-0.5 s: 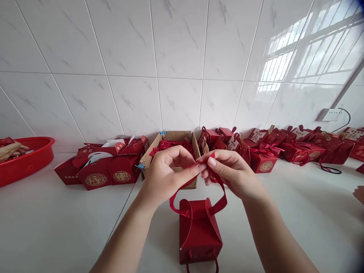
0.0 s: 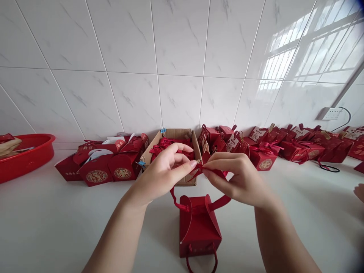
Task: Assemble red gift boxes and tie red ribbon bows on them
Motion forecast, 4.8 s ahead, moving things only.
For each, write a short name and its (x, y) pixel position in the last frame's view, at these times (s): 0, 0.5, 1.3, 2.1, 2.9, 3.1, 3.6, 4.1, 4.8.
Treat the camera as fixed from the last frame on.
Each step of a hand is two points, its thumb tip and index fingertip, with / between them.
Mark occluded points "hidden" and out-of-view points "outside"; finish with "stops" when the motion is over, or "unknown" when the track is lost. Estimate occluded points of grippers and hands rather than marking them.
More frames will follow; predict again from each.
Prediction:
red gift box with cord handle: (200, 226) (200, 226) (200, 226) (200, 226) (200, 226) (200, 226) (197, 225) (199, 227) outside
red satin ribbon: (200, 168) (196, 165) (197, 159) (208, 167) (200, 193) (200, 202) (197, 209) (198, 210) (206, 228)
left hand: (197, 160)/(194, 153) (186, 159)/(190, 153) (192, 165)/(194, 144) (183, 169)/(186, 153) (169, 176)/(154, 183) (164, 185)/(142, 191) (155, 211)/(140, 223) (153, 212)/(135, 225) (192, 166)/(186, 159)
right hand: (208, 174)/(203, 181) (206, 167)/(198, 171) (212, 155)/(203, 152) (234, 144)/(231, 155) (236, 172)/(239, 185) (243, 177)/(246, 190) (247, 205)/(252, 212) (254, 200)/(260, 210) (247, 133)/(242, 139)

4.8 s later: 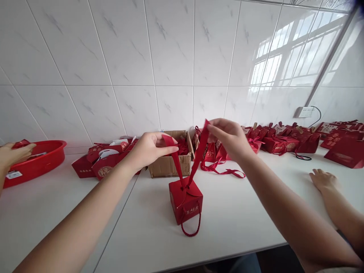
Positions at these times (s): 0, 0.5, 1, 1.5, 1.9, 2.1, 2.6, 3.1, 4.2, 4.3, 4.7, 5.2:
red satin ribbon: (187, 182) (187, 186) (186, 189) (182, 188) (181, 189) (181, 188) (180, 190) (181, 189) (182, 187) (180, 187) (178, 182) (178, 180)
right hand: (209, 125)/(207, 130) (203, 151)/(205, 150) (185, 211)/(180, 190) (183, 209)/(180, 187) (182, 210)/(180, 188) (179, 209)/(180, 190) (178, 211)/(180, 189) (183, 194)/(185, 175) (211, 177)/(210, 179) (212, 174)/(209, 173) (194, 151)/(200, 159) (183, 143)/(184, 148)

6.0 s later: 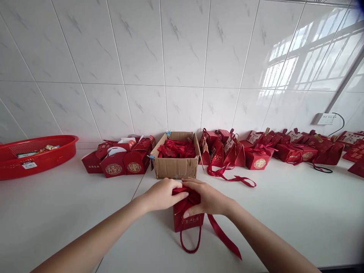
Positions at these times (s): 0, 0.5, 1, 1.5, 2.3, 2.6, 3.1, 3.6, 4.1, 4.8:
left hand: (189, 193)/(181, 199) (193, 189)/(185, 198) (180, 191)/(169, 194) (182, 189)/(170, 195) (181, 191)/(171, 198) (168, 196)/(159, 202) (157, 181)/(153, 180) (171, 160)/(167, 161) (159, 195)/(178, 192) (165, 198)/(176, 196)
right hand: (184, 223)/(176, 190) (180, 217)/(182, 200) (181, 219)/(178, 188) (186, 202)/(186, 182) (206, 197)/(210, 201) (221, 206)/(217, 205) (214, 188)/(210, 182) (210, 156)/(213, 162) stops

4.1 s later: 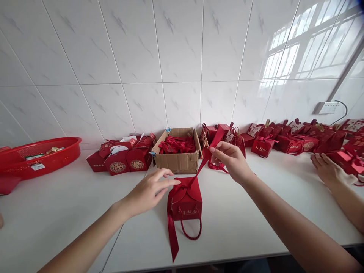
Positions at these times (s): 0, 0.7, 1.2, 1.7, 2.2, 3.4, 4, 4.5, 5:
red gift box with cord handle: (187, 199) (187, 199) (187, 199) (188, 202) (186, 201) (186, 188) (192, 193) (193, 197) (195, 206)
red satin ribbon: (187, 187) (190, 187) (187, 189) (186, 177) (184, 172) (182, 174) (188, 180) (189, 183) (191, 190)
left hand: (161, 188)/(179, 184) (167, 191)/(177, 188) (171, 172)/(176, 172) (183, 143)/(183, 149) (182, 138)/(183, 144) (159, 134)/(160, 141) (177, 185)/(167, 191) (180, 187)/(185, 183) (179, 190)/(186, 184)
right hand: (211, 148)/(214, 154) (210, 148)/(212, 153) (208, 149)/(212, 153) (199, 142)/(201, 148) (189, 142)/(190, 146) (215, 137)/(218, 141) (218, 159)/(223, 162) (211, 159)/(212, 164) (202, 192)/(213, 197)

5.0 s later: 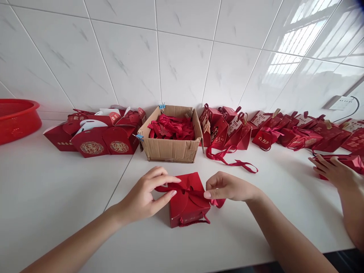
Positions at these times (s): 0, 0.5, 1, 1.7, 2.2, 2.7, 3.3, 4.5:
red gift box with cord handle: (188, 200) (189, 204) (190, 205) (189, 203) (188, 209) stops
red satin ribbon: (188, 191) (193, 183) (194, 181) (190, 182) (184, 187) (193, 178) (192, 180) (190, 184)
left hand: (172, 190)/(181, 183) (190, 186)/(190, 176) (188, 176)/(189, 179) (175, 180)/(169, 183) (171, 185)/(152, 199) (199, 160)/(198, 163) (191, 184)/(187, 182) (182, 186)/(187, 187)
right hand: (204, 197)/(216, 202) (207, 183)/(192, 181) (196, 183)/(192, 181) (194, 183)/(190, 191) (190, 185)/(189, 191) (189, 192)/(192, 202) (192, 183)/(192, 191) (193, 188)/(189, 192)

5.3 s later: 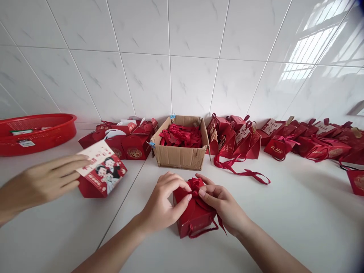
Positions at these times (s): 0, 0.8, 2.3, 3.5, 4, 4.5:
red gift box with cord handle: (194, 211) (187, 219) (187, 220) (189, 220) (191, 220) (194, 219)
red satin ribbon: (195, 187) (195, 197) (192, 207) (194, 204) (194, 199) (195, 201)
left hand: (189, 192)/(190, 192) (187, 196)/(189, 201) (185, 204)/(185, 202) (189, 197)/(179, 199) (192, 200)/(179, 196) (197, 192)/(183, 192)
right hand: (197, 189)/(195, 200) (203, 189)/(197, 180) (208, 201)/(186, 217) (204, 198)/(190, 202) (204, 191)/(193, 184) (200, 192)/(194, 184)

